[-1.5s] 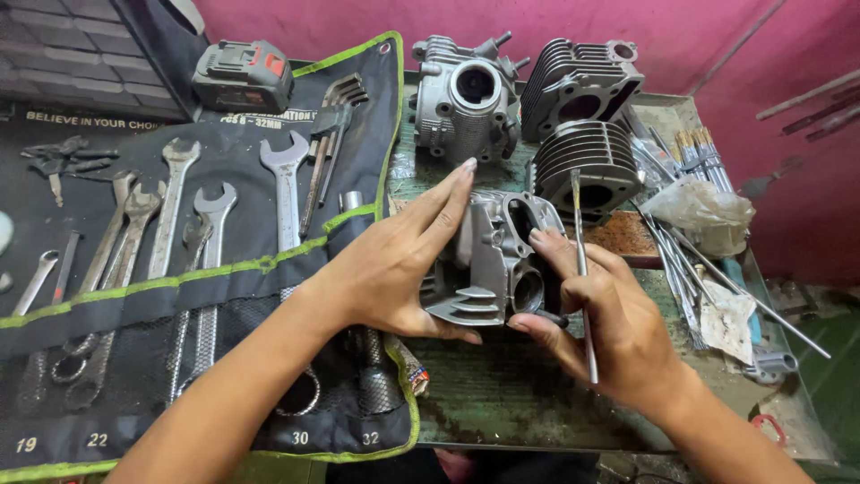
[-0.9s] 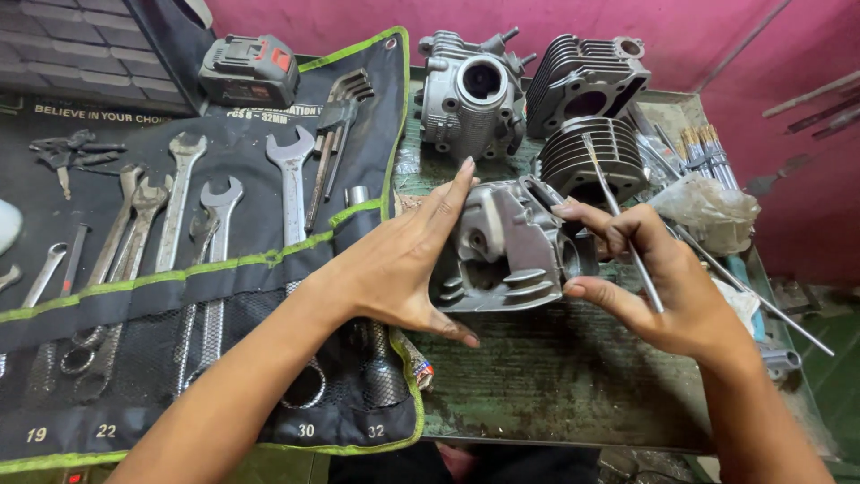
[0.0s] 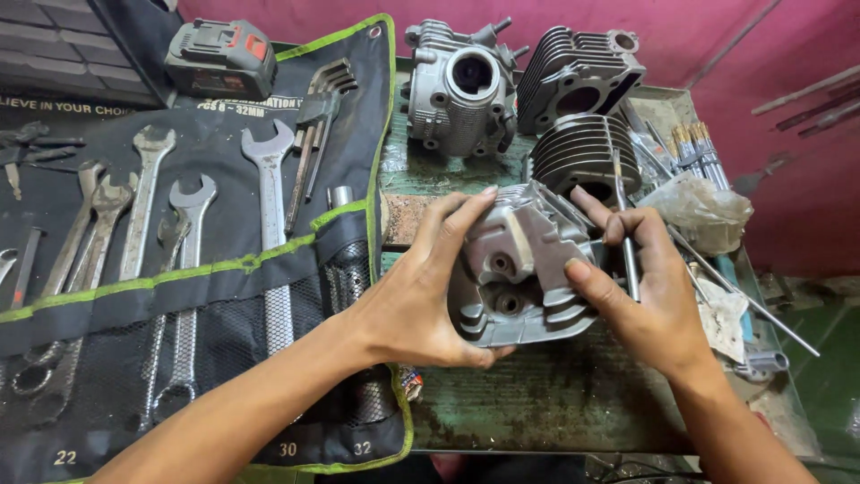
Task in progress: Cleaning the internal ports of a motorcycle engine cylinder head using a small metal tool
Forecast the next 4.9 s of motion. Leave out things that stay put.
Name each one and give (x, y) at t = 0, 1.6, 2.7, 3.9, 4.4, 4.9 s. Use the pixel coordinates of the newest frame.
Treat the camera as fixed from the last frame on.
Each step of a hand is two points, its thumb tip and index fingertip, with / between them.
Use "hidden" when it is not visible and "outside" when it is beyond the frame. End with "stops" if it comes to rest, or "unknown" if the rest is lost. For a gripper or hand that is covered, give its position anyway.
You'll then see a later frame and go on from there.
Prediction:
silver finned cylinder head: (521, 266) (539, 281) (544, 286) stops
thin silver-handled brush: (628, 239) (728, 352) (683, 374) (708, 334) (645, 378) (639, 342)
left hand: (501, 356)/(490, 194) (523, 375)/(512, 202) (543, 377)/(520, 209) (550, 380)/(528, 216) (549, 379)/(525, 217) (550, 371)/(524, 213)
right hand: (573, 264)/(614, 247) (778, 384)/(729, 323) (678, 380)/(658, 349) (706, 319)/(699, 320) (621, 378)/(627, 346) (604, 335)/(605, 308)

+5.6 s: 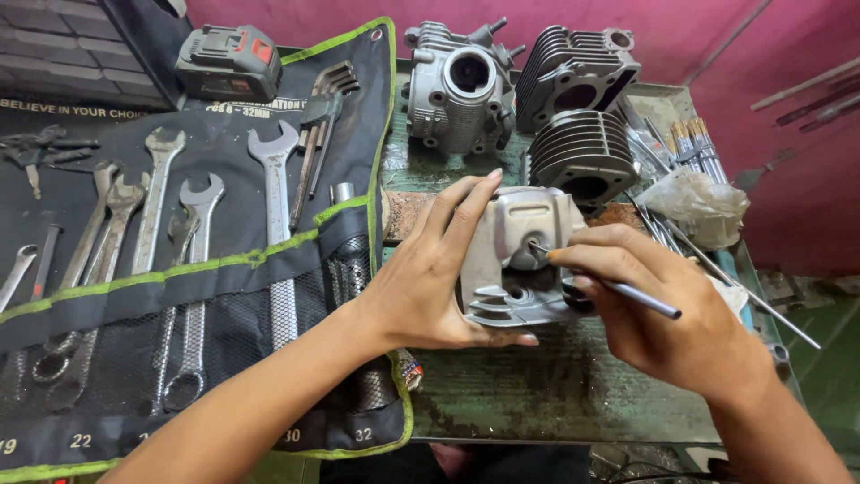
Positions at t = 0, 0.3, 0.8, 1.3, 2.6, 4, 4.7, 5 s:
silver finned cylinder head: (521, 258) (528, 259) (533, 264) (532, 259) (534, 263) (540, 268) (534, 262) (530, 248)
thin silver-handled brush: (605, 280) (606, 294) (631, 308) (633, 282) (644, 286) (672, 291) (635, 294) (625, 276)
left hand: (525, 347)/(497, 178) (522, 340)/(502, 191) (518, 346)/(502, 197) (525, 340)/(499, 189) (522, 346)/(501, 193) (521, 350)/(506, 201) (518, 339)/(497, 188) (519, 331)/(495, 180)
right hand: (585, 281)/(560, 253) (587, 287)/(574, 270) (599, 300)/(586, 280) (605, 270)/(608, 270) (617, 284)/(618, 273) (646, 286)/(671, 277) (614, 295)/(633, 280) (624, 281)/(630, 268)

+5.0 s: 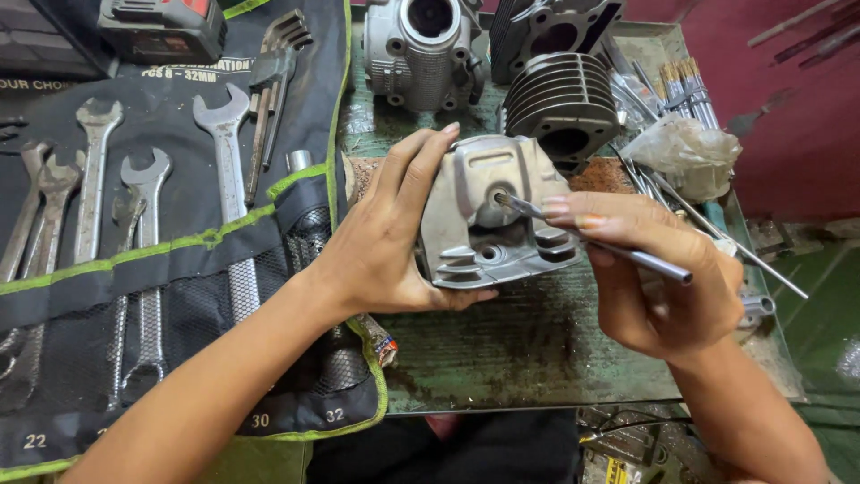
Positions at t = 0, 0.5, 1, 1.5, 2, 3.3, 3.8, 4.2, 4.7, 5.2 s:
silver finned cylinder head: (494, 211) (500, 225) (505, 228) (498, 221) (497, 223) (476, 168) (492, 202) (494, 207) (494, 207) (503, 233)
thin silver-handled brush: (594, 238) (611, 237) (621, 254) (606, 247) (609, 248) (571, 148) (623, 175) (609, 226) (609, 219) (642, 205)
left hand: (487, 302)/(452, 136) (496, 310)/(465, 148) (496, 314)/(470, 153) (491, 308)/(458, 149) (489, 306)/(457, 147) (474, 235)/(427, 119) (487, 291)/(450, 142) (487, 296)/(453, 146) (487, 293)/(452, 145) (489, 324)/(467, 164)
right hand: (593, 243)/(599, 228) (602, 248)/(618, 214) (594, 252)/(632, 242) (585, 249)/(600, 231) (599, 252)/(614, 228) (584, 143)/(594, 134) (627, 171)/(652, 163) (603, 232)/(602, 204) (603, 223)/(617, 203) (649, 206)/(641, 181)

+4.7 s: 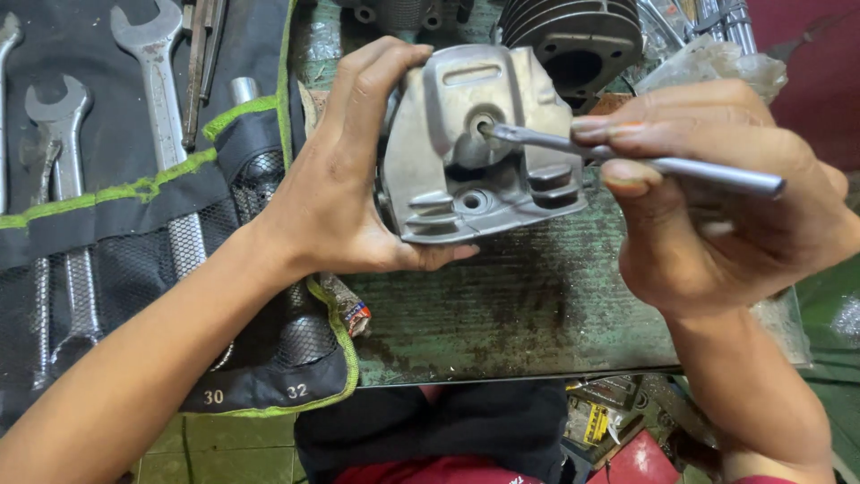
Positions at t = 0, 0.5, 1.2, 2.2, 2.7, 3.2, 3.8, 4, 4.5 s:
silver finned cylinder head: (478, 145) (489, 180) (485, 178) (483, 168) (484, 173) (486, 178) (493, 192) (491, 200) (486, 197)
thin silver-handled brush: (632, 159) (682, 137) (622, 211) (665, 171) (671, 177) (662, 194) (673, 228) (690, 257) (716, 213)
left hand: (469, 255)/(423, 58) (470, 291)/(443, 85) (468, 288)/(439, 83) (466, 276)/(432, 75) (466, 281)/(434, 80) (460, 289)/(437, 85) (460, 298)/(449, 99) (458, 310)/(453, 110) (458, 304)/(449, 109)
right hand: (624, 165)/(643, 136) (696, 138)/(682, 103) (627, 210)/(605, 192) (679, 178)/(685, 143) (683, 183)/(686, 149) (658, 189)/(656, 182) (712, 245)/(653, 207) (738, 298)/(734, 279) outside/(741, 243)

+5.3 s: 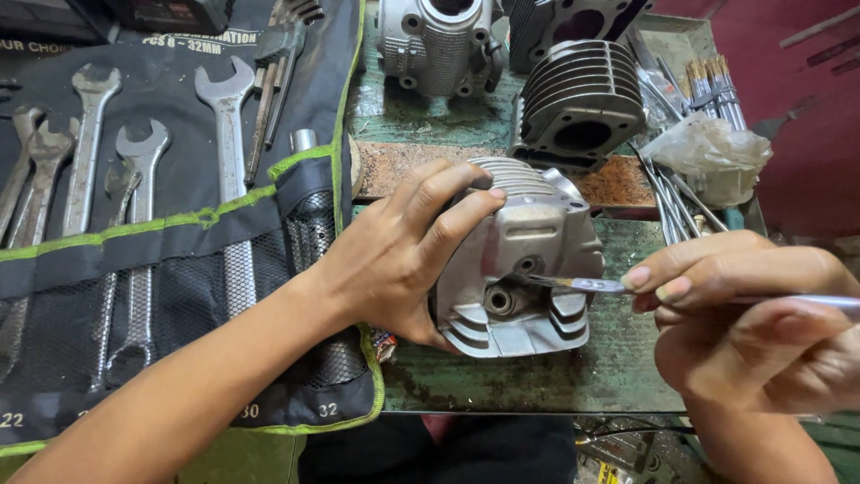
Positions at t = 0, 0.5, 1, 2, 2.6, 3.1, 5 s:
thin silver-handled brush: (685, 293) (689, 321) (692, 235) (697, 277) (690, 260) (682, 273) (695, 311)
right hand: (731, 326)/(673, 298) (730, 349)/(659, 305) (751, 205)/(683, 229) (708, 265)/(656, 256) (742, 259)/(790, 207) (748, 247)/(669, 267) (655, 272)/(628, 287)

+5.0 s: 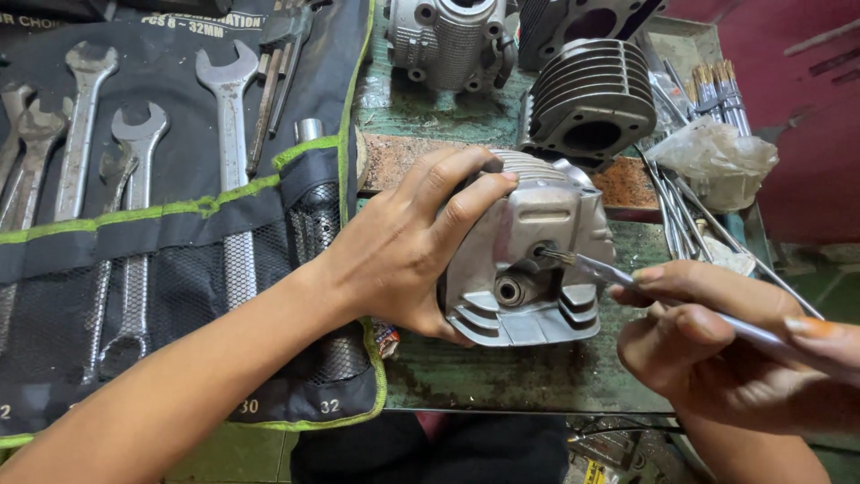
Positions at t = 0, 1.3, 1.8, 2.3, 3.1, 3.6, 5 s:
silver finned cylinder head: (527, 249) (532, 246) (530, 243) (529, 237) (530, 252) (530, 246) (523, 221)
thin silver-handled brush: (699, 315) (640, 328) (633, 312) (631, 295) (641, 284) (721, 315) (708, 267)
left hand: (495, 344)/(506, 178) (501, 339)/(510, 173) (497, 339)/(507, 170) (497, 329)/(500, 156) (504, 340)/(511, 181) (509, 335)/(512, 177) (494, 307)/(485, 125)
right hand: (659, 275)/(632, 289) (622, 325)/(642, 320) (605, 314)/(617, 300) (595, 285)/(617, 272) (593, 266)/(585, 260) (789, 330)/(830, 347) (707, 243)/(669, 260)

